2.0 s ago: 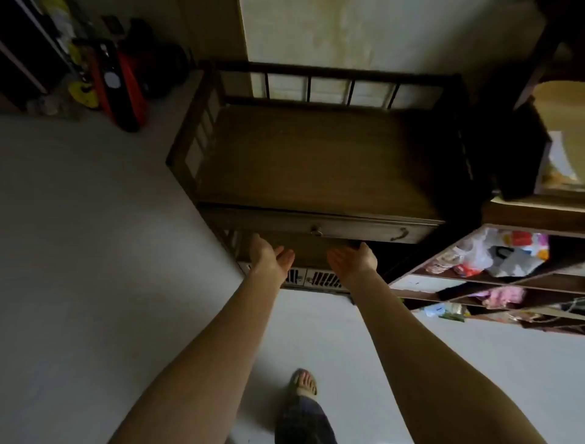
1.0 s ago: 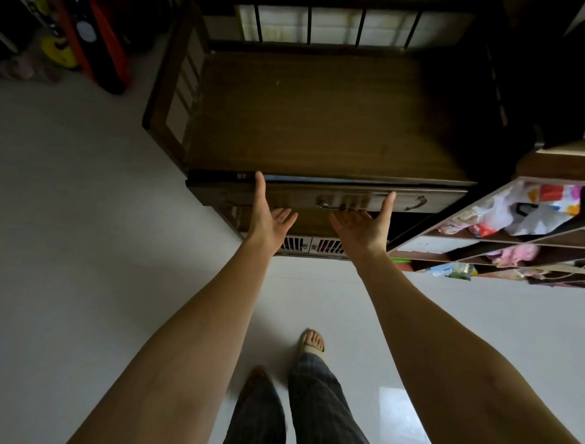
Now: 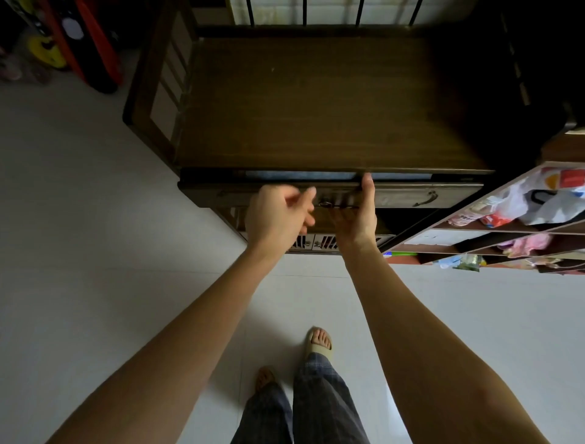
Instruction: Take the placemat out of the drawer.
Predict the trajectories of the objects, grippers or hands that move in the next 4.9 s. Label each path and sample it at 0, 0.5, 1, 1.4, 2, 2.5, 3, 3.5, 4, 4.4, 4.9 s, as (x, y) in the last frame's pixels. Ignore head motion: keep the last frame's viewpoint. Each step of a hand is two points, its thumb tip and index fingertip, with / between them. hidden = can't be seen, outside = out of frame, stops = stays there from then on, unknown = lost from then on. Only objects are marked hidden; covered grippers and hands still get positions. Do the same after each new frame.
dark wooden drawer: (327, 192) (329, 199) (331, 221) (327, 224) (328, 222) (329, 226) (329, 230) (331, 240) (337, 255) stops
stack of brown and grey placemats: (324, 175) (324, 175) (324, 175) (324, 175) (324, 175) (324, 175) (324, 175) (324, 175) (324, 175) (323, 233) (326, 219)
left hand: (313, 185)/(310, 198) (321, 168)/(334, 132) (320, 167)/(334, 133) (341, 170)/(334, 136) (325, 166)/(335, 133) (321, 166)/(335, 134) (322, 167)/(334, 135) (321, 166)/(334, 135) (293, 174)/(286, 152) (275, 244)/(232, 199) (264, 201)/(266, 196)
right hand: (361, 173)/(348, 190) (356, 186)/(350, 200) (360, 223)/(354, 226) (358, 228)/(349, 233) (327, 220)/(343, 238) (332, 226)/(337, 237) (334, 234)/(340, 241) (336, 248)/(344, 252) (352, 268)/(358, 280) (316, 278)/(302, 185) (319, 253)/(325, 150)

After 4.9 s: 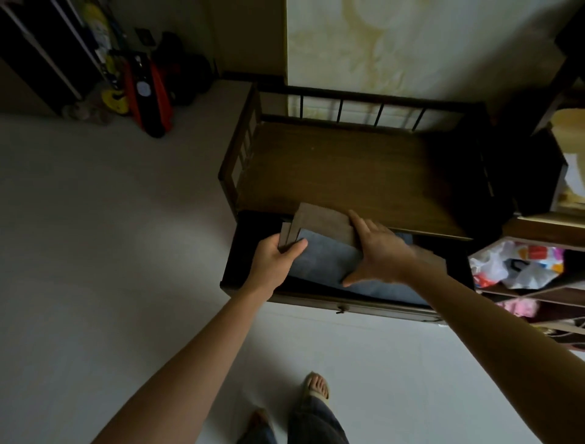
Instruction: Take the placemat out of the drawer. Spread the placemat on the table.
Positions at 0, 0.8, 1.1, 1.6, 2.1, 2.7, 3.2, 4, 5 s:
stack of brown and grey placemats: (352, 256) (380, 256) (385, 267) (510, 345) hidden hidden hidden hidden hidden
left hand: (305, 241)/(306, 238) (319, 270)/(310, 217) (353, 232)/(340, 212) (537, 185)/(487, 158) unknown
right hand: (340, 284)/(349, 210) (342, 262)/(347, 245) (375, 267)/(383, 236) (508, 285)/(558, 215) unknown

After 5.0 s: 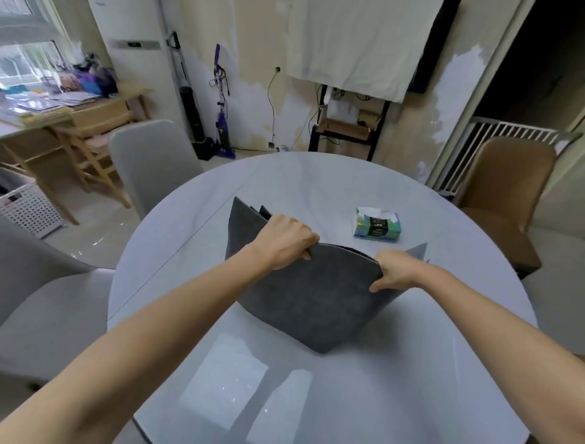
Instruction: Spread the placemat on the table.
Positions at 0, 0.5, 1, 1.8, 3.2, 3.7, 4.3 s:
stack of brown and grey placemats: (320, 288) (333, 226) (325, 284) (319, 309) stops
grey placemat: hidden hidden (323, 280) (320, 301) (305, 327) (243, 360) (220, 305)
left hand: (310, 249)/(302, 240) (282, 199)/(291, 200) (278, 300)/(288, 300) (308, 354)/(312, 316) (273, 366)/(273, 375) (182, 368)/(201, 359) (163, 313)/(177, 309)
right hand: (368, 288)/(377, 280) (380, 230)/(373, 227) (357, 314)/(332, 292) (343, 358)/(346, 323) (348, 371)/(340, 379) (271, 432)/(253, 404) (181, 328)/(169, 323)

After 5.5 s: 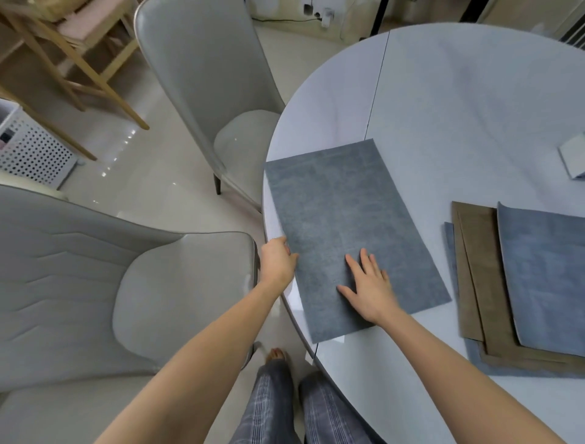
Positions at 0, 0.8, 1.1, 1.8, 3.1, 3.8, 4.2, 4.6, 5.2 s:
left hand: (291, 257)/(292, 254) (299, 256)/(297, 241) (297, 256)/(295, 243) (305, 261)/(298, 242) (336, 281)/(330, 242) (363, 261)/(349, 255) (373, 219)/(373, 216) (391, 197)/(399, 176) (389, 174)/(384, 145)
right hand: (339, 282)/(349, 250) (329, 309)/(349, 253) (330, 309)/(348, 252) (337, 336)/(323, 295) (352, 280)/(359, 251) (417, 295)/(438, 274) (399, 237)/(418, 222) (393, 230)/(415, 219) (367, 196)/(392, 187)

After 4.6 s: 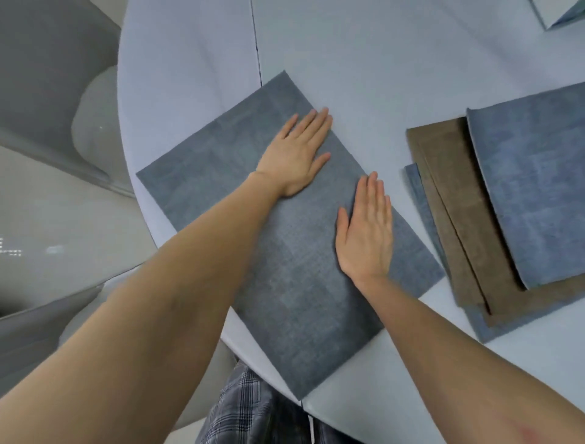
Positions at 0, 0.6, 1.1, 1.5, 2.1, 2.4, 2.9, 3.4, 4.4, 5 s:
blue-grey placemat: (539, 183) (539, 183) (539, 183) (539, 183) (539, 183) (539, 183) (539, 183) (539, 183) (563, 192) (349, 217)
left hand: (327, 156)/(328, 119) (314, 122)/(292, 75) (231, 166)/(213, 135) (207, 220)/(167, 194) (212, 225)/(177, 203) (306, 335)/(288, 294) (335, 281)/(329, 277) (513, 270)/(498, 243) (555, 239)/(548, 227) (326, 355)/(338, 344)
right hand: (344, 206)/(368, 178) (294, 171)/(323, 142) (250, 187)/(258, 156) (251, 186)/(260, 152) (301, 274)/(304, 236) (316, 278)/(312, 244) (404, 263)/(393, 249) (574, 306)/(579, 291) outside (495, 324)/(467, 289)

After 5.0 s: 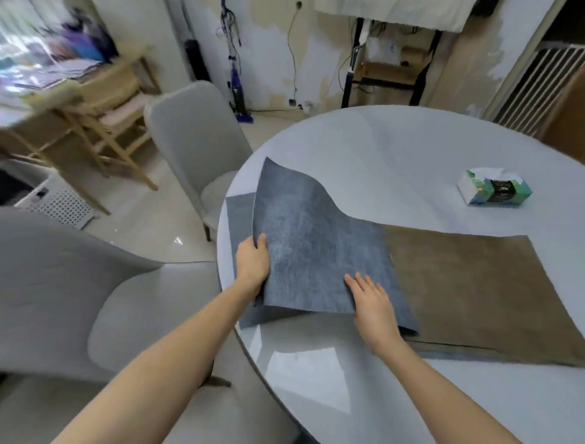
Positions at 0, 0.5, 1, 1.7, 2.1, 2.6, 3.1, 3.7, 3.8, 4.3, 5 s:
blue-grey placemat: (315, 252) (29, 323) outside outside (18, 178) (136, 154) (209, 158) (260, 139) (265, 132) (281, 107) (329, 126)
left hand: (261, 233)/(268, 243) outside outside outside outside (3, 96)/outside (120, 77)/(114, 86) (200, 58)/(196, 67) (209, 52)/(207, 61) (245, 35)/(237, 37) (317, 49)/(316, 57)
right hand: (363, 309)/(349, 279) (56, 375)/(24, 364) outside outside outside (34, 158)/(38, 148) (102, 140)/(114, 132) (198, 111)/(202, 107) (209, 104)/(213, 99) (239, 69)/(243, 68) (283, 83)/(290, 81)

